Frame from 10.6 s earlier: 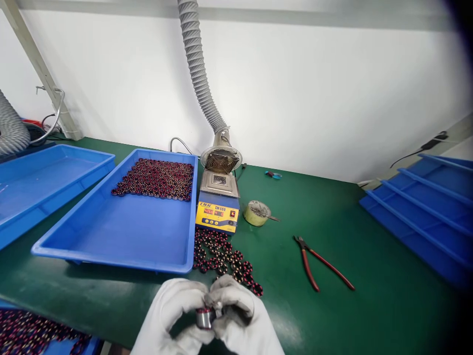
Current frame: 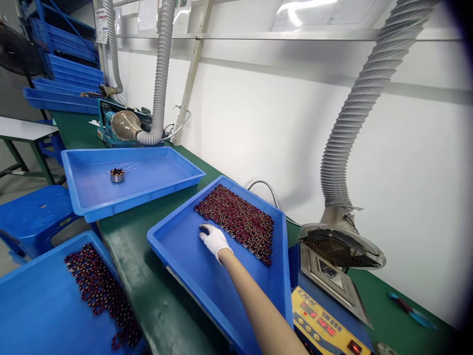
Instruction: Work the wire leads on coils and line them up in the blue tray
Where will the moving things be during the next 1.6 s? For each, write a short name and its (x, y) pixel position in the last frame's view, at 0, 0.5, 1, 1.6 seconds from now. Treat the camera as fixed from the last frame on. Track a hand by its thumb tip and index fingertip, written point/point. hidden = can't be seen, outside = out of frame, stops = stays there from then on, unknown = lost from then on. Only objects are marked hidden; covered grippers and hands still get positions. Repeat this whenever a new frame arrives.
blue tray with a small pile of coils: (63, 306) outside outside outside
right hand: (202, 233)/(201, 226) (172, 336)/(162, 324) unknown

